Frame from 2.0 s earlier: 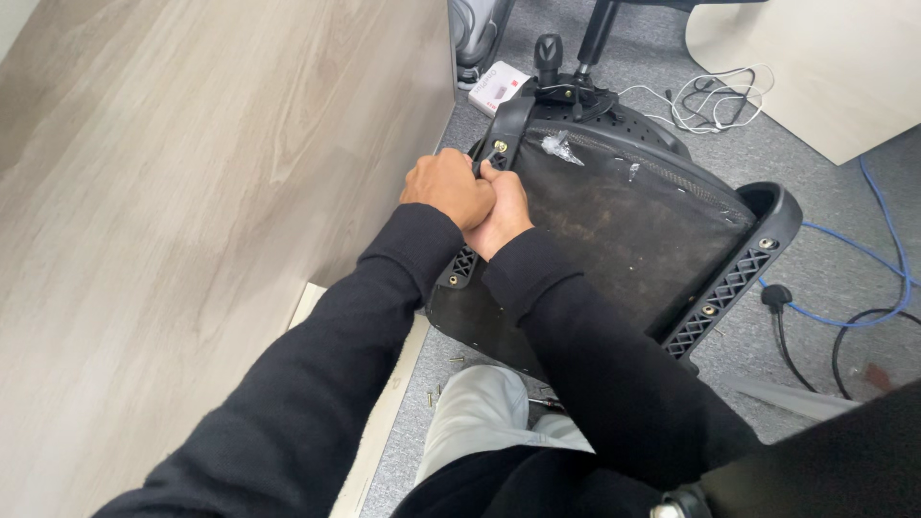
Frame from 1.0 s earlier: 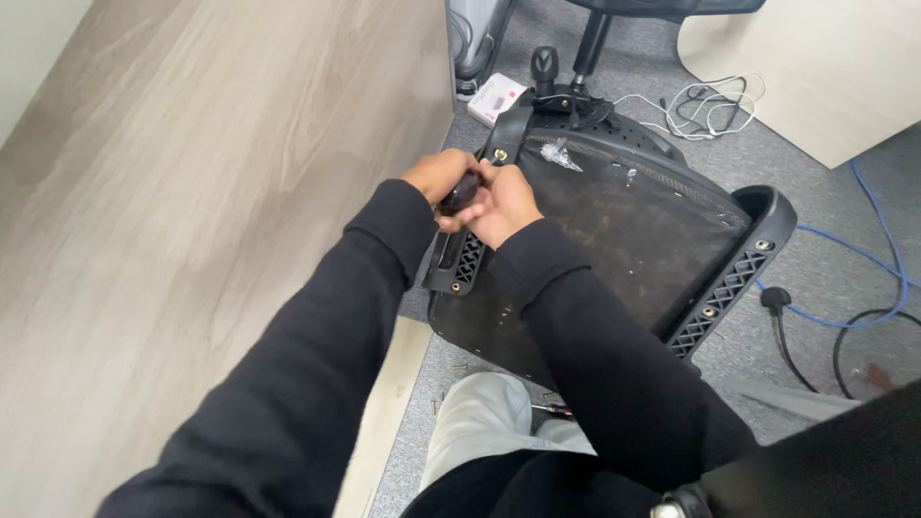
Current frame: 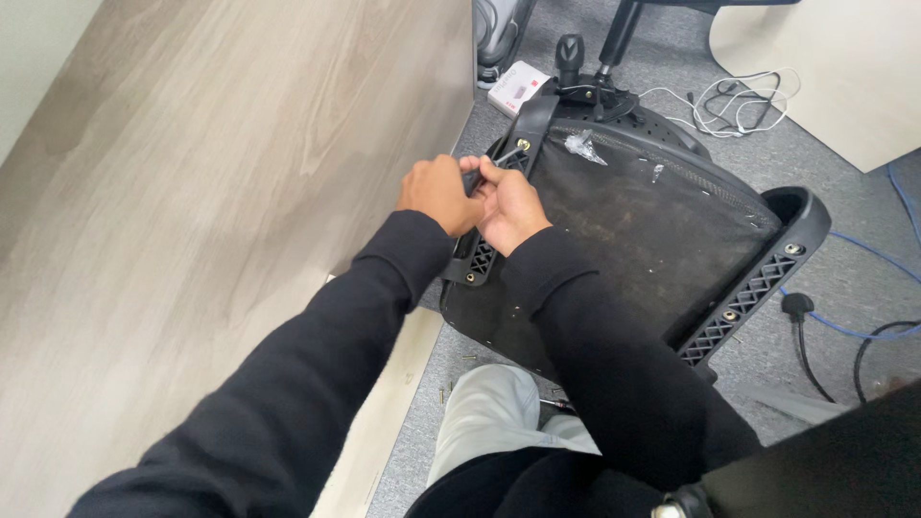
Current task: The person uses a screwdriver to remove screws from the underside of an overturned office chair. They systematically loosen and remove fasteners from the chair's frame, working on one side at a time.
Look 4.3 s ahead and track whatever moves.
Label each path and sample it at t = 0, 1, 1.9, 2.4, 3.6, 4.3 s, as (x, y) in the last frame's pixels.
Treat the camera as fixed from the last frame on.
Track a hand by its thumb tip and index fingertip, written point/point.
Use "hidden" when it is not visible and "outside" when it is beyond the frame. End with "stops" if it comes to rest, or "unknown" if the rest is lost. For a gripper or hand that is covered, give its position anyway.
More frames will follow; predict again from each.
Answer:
black-handled screwdriver: (478, 176) (482, 174) (476, 174) (474, 185) (587, 251) (698, 271)
black office chair: (626, 240) (626, 240) (626, 240) (626, 240) (636, 236) (720, 253)
brass screw: (522, 144) (516, 142) (513, 138) (508, 130) (641, 173) (641, 173)
left hand: (480, 195)/(462, 184) (486, 197)/(461, 187) (480, 206)/(454, 190) (477, 218)/(438, 189) (552, 110)/(535, 132) (658, 139)/(617, 178)
right hand: (488, 160)/(478, 164) (488, 154)/(478, 162) (481, 157)/(465, 167) (474, 171)/(455, 187) (587, 259)/(579, 266) (723, 286)/(685, 288)

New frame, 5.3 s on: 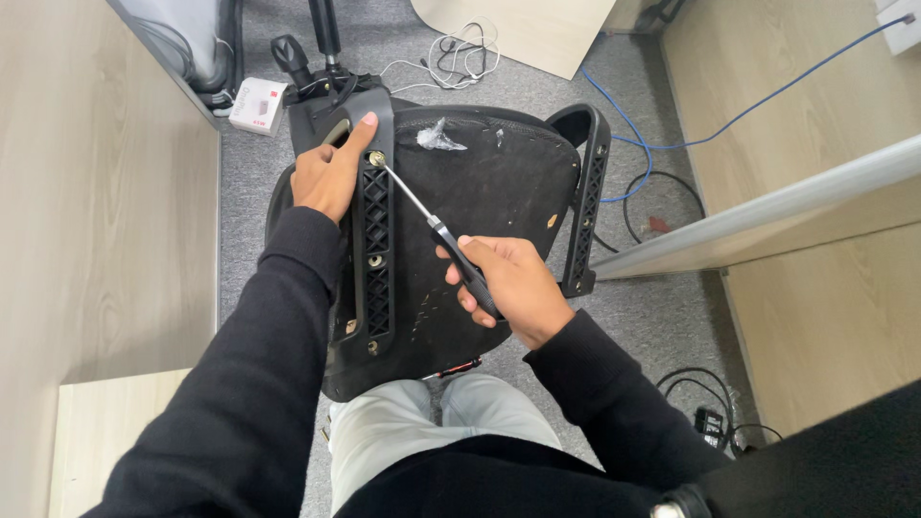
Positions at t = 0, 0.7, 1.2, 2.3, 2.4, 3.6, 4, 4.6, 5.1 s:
black-handled screwdriver: (445, 236) (437, 197) (430, 220) (365, 237) (342, 240) (277, 233) (267, 232) stops
black office chair: (453, 216) (448, 222) (435, 223) (372, 217) stops
brass screw: (376, 158) (375, 158) (365, 155) (238, 184) (238, 184) (262, 191) stops
left hand: (371, 124)/(359, 172) (367, 120)/(357, 169) (363, 133)/(328, 155) (263, 204)/(214, 175) (263, 208)/(220, 175) (246, 182)/(237, 183) stops
right hand: (463, 239)/(442, 257) (441, 207)/(461, 216) (444, 252)/(432, 251) (381, 246)/(378, 260) (360, 244)/(357, 264) (280, 252)/(269, 258) (268, 250)/(264, 266) stops

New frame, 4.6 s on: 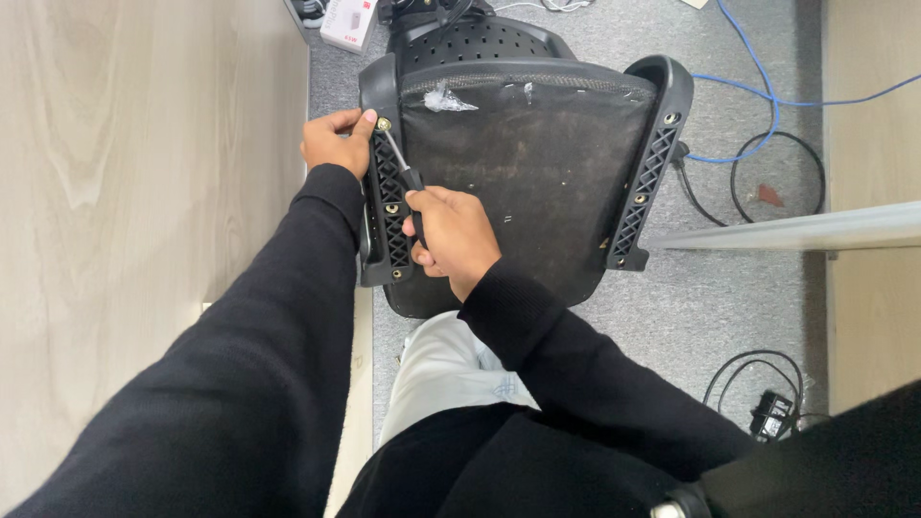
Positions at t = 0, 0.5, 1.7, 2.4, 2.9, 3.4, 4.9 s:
black-handled screwdriver: (412, 178) (408, 175) (407, 176) (394, 157) (399, 174) (402, 176) (401, 194)
left hand: (368, 114)/(358, 114) (370, 115)/(360, 115) (371, 115)/(358, 116) (381, 127)/(370, 149) (393, 136)/(393, 152) (390, 140)/(371, 136) (386, 138)/(375, 134)
right hand: (414, 197)/(403, 212) (410, 193)/(405, 211) (407, 198)/(396, 207) (383, 173)/(377, 188) (383, 202)/(387, 210) (393, 204)/(386, 207) (406, 183)/(389, 203)

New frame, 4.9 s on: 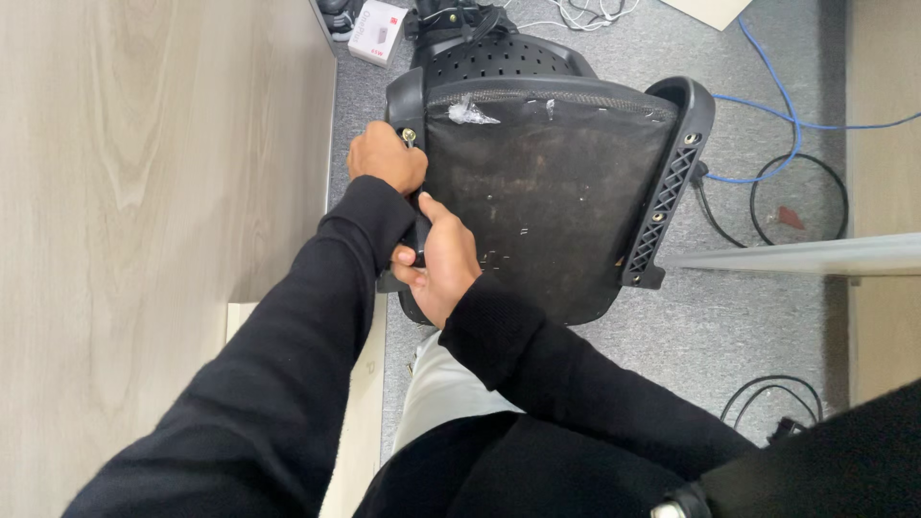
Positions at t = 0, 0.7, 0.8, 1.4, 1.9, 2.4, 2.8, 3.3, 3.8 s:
black-handled screwdriver: (417, 206) (422, 186) (423, 188) (435, 201) (424, 190) (428, 207) (461, 227) (468, 222) (469, 221)
left hand: (405, 151)/(394, 147) (415, 79)/(424, 105) (422, 80)/(407, 115) (422, 81)/(391, 124) (421, 82)/(400, 124) (424, 124)/(394, 127) (415, 138)/(400, 135) (408, 124)/(381, 133) (407, 121)/(373, 116)
right hand: (424, 195)/(407, 213) (432, 184)/(416, 196) (430, 188)/(416, 200) (433, 222)/(439, 216) (428, 195)/(417, 205) (427, 218)/(419, 232) (452, 233)/(452, 244) (456, 235)/(460, 245) (456, 233)/(461, 244)

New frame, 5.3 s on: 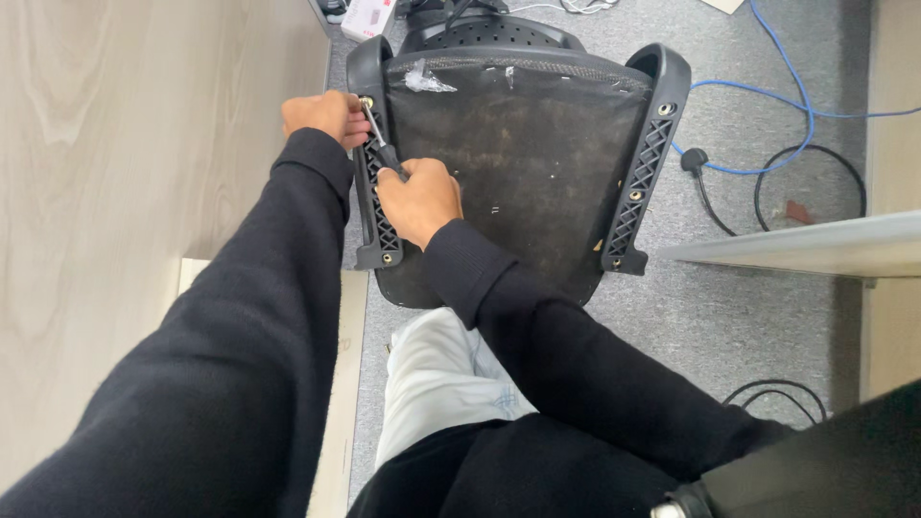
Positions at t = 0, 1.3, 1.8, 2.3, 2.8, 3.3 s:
black-handled screwdriver: (389, 154) (382, 160) (383, 149) (382, 166) (389, 160) (389, 133)
left hand: (353, 99)/(360, 105) (378, 109)/(375, 120) (383, 111)/(378, 126) (384, 116)/(362, 104) (383, 113)/(365, 98) (386, 110)/(379, 119)
right hand: (385, 169)/(389, 193) (387, 154)/(370, 175) (374, 160)/(363, 170) (381, 157)/(370, 167) (392, 149)/(386, 153) (358, 137)/(377, 168)

